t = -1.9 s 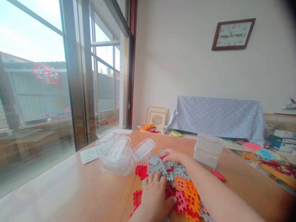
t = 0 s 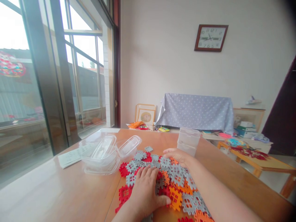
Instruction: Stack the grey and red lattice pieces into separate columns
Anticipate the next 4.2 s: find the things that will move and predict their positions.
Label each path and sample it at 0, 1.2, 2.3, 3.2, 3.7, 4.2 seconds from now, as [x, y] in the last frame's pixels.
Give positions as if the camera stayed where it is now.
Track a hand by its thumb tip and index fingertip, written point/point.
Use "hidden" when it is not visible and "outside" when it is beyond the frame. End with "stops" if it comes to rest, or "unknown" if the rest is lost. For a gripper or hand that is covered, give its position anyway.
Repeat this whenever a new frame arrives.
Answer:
pile of grey, red and orange lattice pieces: [164, 185] [168, 187] [165, 186] [165, 191] [159, 187] [159, 185]
left hand: [170, 202]/[160, 170] [175, 216]/[170, 177] [170, 204]/[165, 175] [160, 180]/[160, 170] [171, 205]/[161, 173] [165, 196]/[162, 176]
right hand: [164, 157]/[163, 154] [186, 162]/[187, 162] [171, 161]/[171, 158] outside/[205, 186] outside/[186, 185] [196, 213]/[189, 182]

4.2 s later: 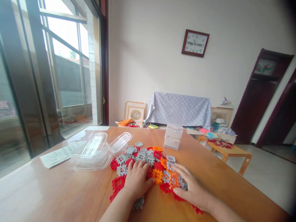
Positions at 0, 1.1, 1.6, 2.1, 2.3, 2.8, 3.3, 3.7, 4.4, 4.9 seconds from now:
left hand: [154, 180]/[152, 165] [153, 181]/[153, 168] [152, 176]/[152, 168] [147, 171]/[141, 163] [145, 171]/[143, 166] [134, 164]/[137, 161] [143, 163]/[143, 160] [146, 165]/[145, 163] [145, 164]/[144, 163] [136, 160]/[137, 157]
right hand: [177, 190]/[173, 168] [164, 191]/[161, 159] [164, 175]/[160, 162] [168, 166]/[163, 162] [167, 159]/[165, 155] [148, 145]/[148, 141] [174, 160]/[173, 154] [176, 193]/[174, 173] [182, 168]/[179, 164] [151, 148]/[150, 146]

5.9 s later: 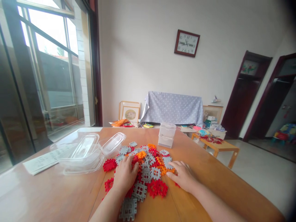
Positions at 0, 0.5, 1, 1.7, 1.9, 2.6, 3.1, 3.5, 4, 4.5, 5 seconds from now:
pile of grey, red and orange lattice pieces: [142, 173] [141, 173] [143, 173] [143, 173] [143, 173] [144, 172] [142, 173] [141, 174] [137, 177] stops
red lattice piece: [178, 184] [178, 184] [178, 184] [178, 184] [178, 184] [178, 184] [178, 184] [178, 184] [178, 184] [178, 184] [174, 178]
left hand: [137, 163]/[135, 158] [137, 163]/[136, 158] [147, 174]/[144, 160] [144, 172]/[143, 162] [143, 170]/[142, 163] [142, 168]/[143, 163] [141, 169]/[142, 164] [134, 167]/[136, 161] [121, 156]/[121, 156] [124, 153]/[123, 151] [139, 162]/[137, 158]
right hand: [169, 173]/[168, 164] [169, 163]/[168, 164] [161, 178]/[156, 158] [160, 169]/[157, 164] [156, 173]/[155, 156] [161, 163]/[158, 161] [156, 169]/[155, 160] [159, 162]/[157, 157] [140, 152]/[139, 152] [153, 148]/[154, 141] [172, 179]/[168, 169]

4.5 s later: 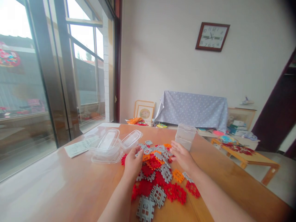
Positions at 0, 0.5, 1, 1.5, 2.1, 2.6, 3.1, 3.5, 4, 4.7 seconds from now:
pile of grey, red and orange lattice pieces: [154, 174] [156, 175] [156, 172] [153, 168] [156, 168] [155, 164] [149, 162] [151, 162] [154, 173] [155, 171]
grey lattice piece: [148, 142] [148, 142] [148, 142] [148, 142] [148, 142] [150, 142] [149, 145] [148, 147] [152, 148] hidden
red lattice piece: [193, 189] [196, 184] [184, 160] hidden hidden hidden hidden hidden hidden hidden
left hand: [143, 150]/[141, 147] [156, 160]/[155, 156] [169, 181]/[163, 158] [160, 178]/[159, 161] [149, 167]/[153, 164] [159, 163]/[156, 166] [152, 168]/[150, 163] [151, 171]/[151, 164] [147, 166]/[146, 162] [165, 174]/[163, 163]
right hand: [172, 149]/[172, 142] [191, 184]/[186, 173] [179, 159]/[177, 156] [160, 147]/[161, 143] [172, 162]/[167, 157] [150, 144]/[149, 141] unknown

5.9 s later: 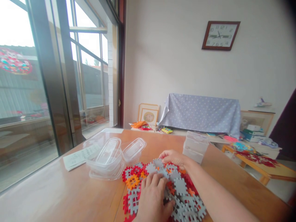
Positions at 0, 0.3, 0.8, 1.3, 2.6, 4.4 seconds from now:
pile of grey, red and orange lattice pieces: [163, 192] [163, 195] [161, 194] [160, 193] [160, 198] [166, 205]
left hand: [175, 204]/[171, 183] [177, 200]/[162, 174] [176, 201]/[166, 174] [171, 200]/[166, 178] [171, 192]/[165, 175] [171, 198]/[165, 175]
right hand: [162, 163]/[160, 160] [159, 158]/[157, 161] [171, 162]/[172, 159] [175, 166]/[175, 164] [197, 174]/[199, 171] [191, 195]/[186, 183]

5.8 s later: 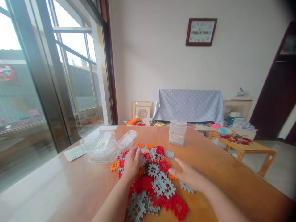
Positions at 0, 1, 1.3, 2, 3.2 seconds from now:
pile of grey, red and orange lattice pieces: [150, 176] [147, 172] [148, 172] [145, 173] [145, 173]
left hand: [141, 150]/[141, 148] [144, 153]/[145, 159] [144, 151]/[147, 154] unknown
right hand: [172, 171]/[174, 158] [166, 171]/[162, 166] [162, 158]/[160, 156] [148, 169]/[145, 159] [149, 173]/[149, 159]

